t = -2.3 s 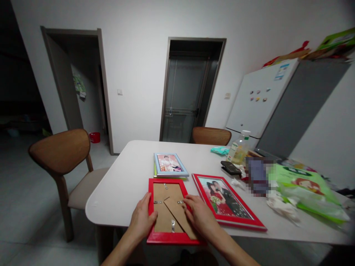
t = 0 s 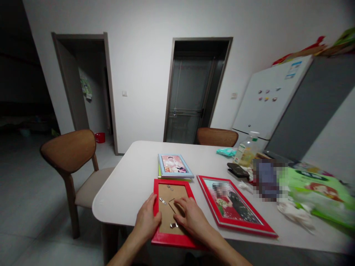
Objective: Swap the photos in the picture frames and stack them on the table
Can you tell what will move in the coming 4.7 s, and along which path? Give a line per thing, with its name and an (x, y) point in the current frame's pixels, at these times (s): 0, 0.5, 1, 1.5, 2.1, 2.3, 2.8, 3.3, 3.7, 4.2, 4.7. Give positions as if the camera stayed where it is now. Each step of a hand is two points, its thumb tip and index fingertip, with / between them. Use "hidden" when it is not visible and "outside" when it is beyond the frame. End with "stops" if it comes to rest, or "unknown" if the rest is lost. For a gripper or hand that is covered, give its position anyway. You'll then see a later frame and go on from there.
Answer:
brown backing board with stand: (175, 209) (172, 205) (137, 198) (138, 201) (130, 199) stops
purple wedding photo with cream backing paper: hidden hidden (176, 211) (179, 210) (175, 196) (158, 194) (155, 205) (157, 206) (157, 205) (170, 194) (188, 208)
left hand: (158, 211)/(157, 194) (160, 204)/(160, 203) (127, 192)/(126, 197) (124, 197)/(124, 190) (182, 222)/(190, 198) (152, 198)/(152, 183) (138, 210)/(137, 197) (143, 219)/(147, 203) (149, 231)/(159, 208) (163, 199)/(164, 189) (172, 232)/(173, 209)
right hand: (178, 214)/(174, 203) (177, 208)/(171, 195) (187, 201)/(186, 191) (195, 203)/(194, 189) (190, 192)/(193, 180) (194, 196)/(195, 185) (196, 198)/(196, 191) (194, 198)/(193, 192) (169, 202)/(168, 188) (179, 192)/(174, 189) unknown

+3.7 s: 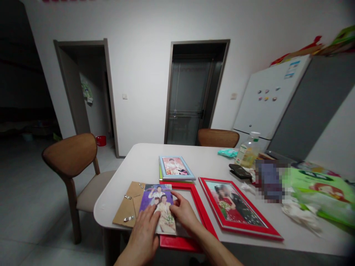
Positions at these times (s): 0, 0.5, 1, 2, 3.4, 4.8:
brown backing board with stand: (131, 203) (131, 203) (131, 203) (136, 204) (185, 211) (180, 210)
purple wedding photo with cream backing paper: (159, 208) (171, 197) (190, 212) (182, 211) hidden hidden
left hand: (151, 236)/(161, 212) (164, 202)/(165, 192) (175, 236)/(174, 213) (144, 236)/(144, 208) (184, 239)/(181, 220) (179, 249)/(175, 228)
right hand: (170, 206)/(169, 191) (180, 195)/(175, 192) unknown

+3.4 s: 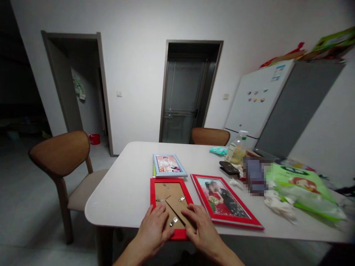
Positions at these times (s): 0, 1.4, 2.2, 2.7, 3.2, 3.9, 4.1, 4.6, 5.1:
red picture frame: (173, 205) (172, 204) (171, 208) (171, 208) (170, 209) (172, 199) (180, 191) (222, 192) (222, 195)
brown backing board with stand: (172, 204) (166, 203) (165, 205) (163, 206) (165, 207) (169, 196) (180, 182) hidden hidden
left hand: (173, 233)/(171, 215) (169, 242)/(166, 222) (167, 245)/(165, 214) (167, 246)/(165, 219) (165, 251)/(161, 217) (170, 234)/(172, 210) (181, 213)/(177, 201) (212, 211)/(206, 191) (209, 217)/(205, 200)
right hand: (189, 227)/(181, 212) (176, 230)/(170, 232) (158, 202)/(159, 206) (159, 199)/(159, 204) (166, 184)/(167, 186) (189, 195)/(185, 193) (179, 204)/(171, 206) (231, 188)/(227, 186) (232, 189)/(230, 184)

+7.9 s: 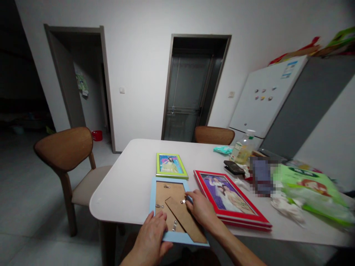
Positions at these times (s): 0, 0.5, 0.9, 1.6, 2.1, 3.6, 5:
brown backing board with stand: (174, 207) (173, 207) (173, 206) (173, 206) (172, 206) (135, 202) (126, 201)
pink portrait photo with cream backing paper: hidden hidden hidden hidden hidden (175, 206) (150, 204)
left hand: (166, 245)/(170, 229) (167, 245)/(170, 231) (166, 244)/(170, 222) (166, 245)/(170, 227) (165, 242)/(170, 220) (124, 199)/(123, 190) (137, 217)/(138, 202)
right hand: (188, 199)/(185, 195) (183, 209)/(177, 203) (174, 225)/(172, 225) (160, 202)/(159, 204) (168, 186)/(165, 185) (192, 198)/(191, 186) (191, 202)/(189, 193)

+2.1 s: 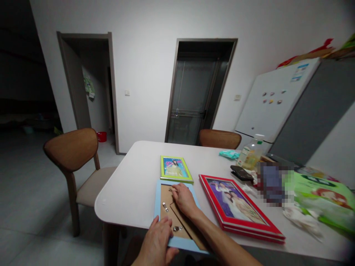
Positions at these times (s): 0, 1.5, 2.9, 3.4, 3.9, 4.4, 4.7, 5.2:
brown backing board with stand: (178, 211) (140, 205) (133, 204) (133, 204) (133, 204) (137, 204) (137, 205) (136, 197)
pink portrait photo with cream backing paper: hidden (181, 211) (156, 209) (155, 204) (175, 198) (183, 210) (184, 209) (180, 212)
left hand: (171, 249)/(176, 226) (129, 202)/(128, 193) (142, 221)/(143, 206) (158, 229)/(164, 206) (165, 206)/(164, 197) (136, 229)/(143, 210) (134, 226)/(140, 207) (137, 212)/(140, 199)
right hand: (173, 191)/(170, 189) (198, 204)/(197, 192) (197, 208)/(195, 199) (169, 204)/(168, 188) (183, 197)/(180, 191) (191, 200)/(187, 192) (190, 199)/(185, 196) (186, 199)/(191, 201)

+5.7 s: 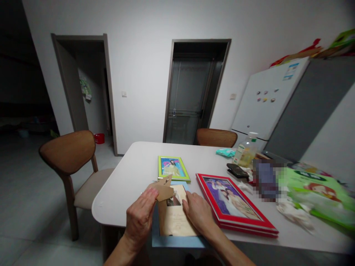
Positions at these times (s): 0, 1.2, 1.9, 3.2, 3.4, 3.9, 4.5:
brown backing board with stand: (158, 191) (165, 206) (176, 209) (175, 207) stops
pink portrait photo with cream backing paper: (177, 211) (185, 206) hidden hidden hidden hidden hidden
left hand: (151, 203)/(159, 192) (171, 224)/(179, 214) (171, 233)/(170, 215) (174, 245)/(170, 217) (174, 245)/(170, 216) (173, 243)/(170, 216) (173, 246)/(170, 221)
right hand: (185, 201)/(186, 196) (189, 198)/(183, 193) (189, 231)/(184, 211) (189, 203)/(186, 206) (191, 205)/(186, 206) (182, 234)/(173, 234) (165, 206)/(161, 209)

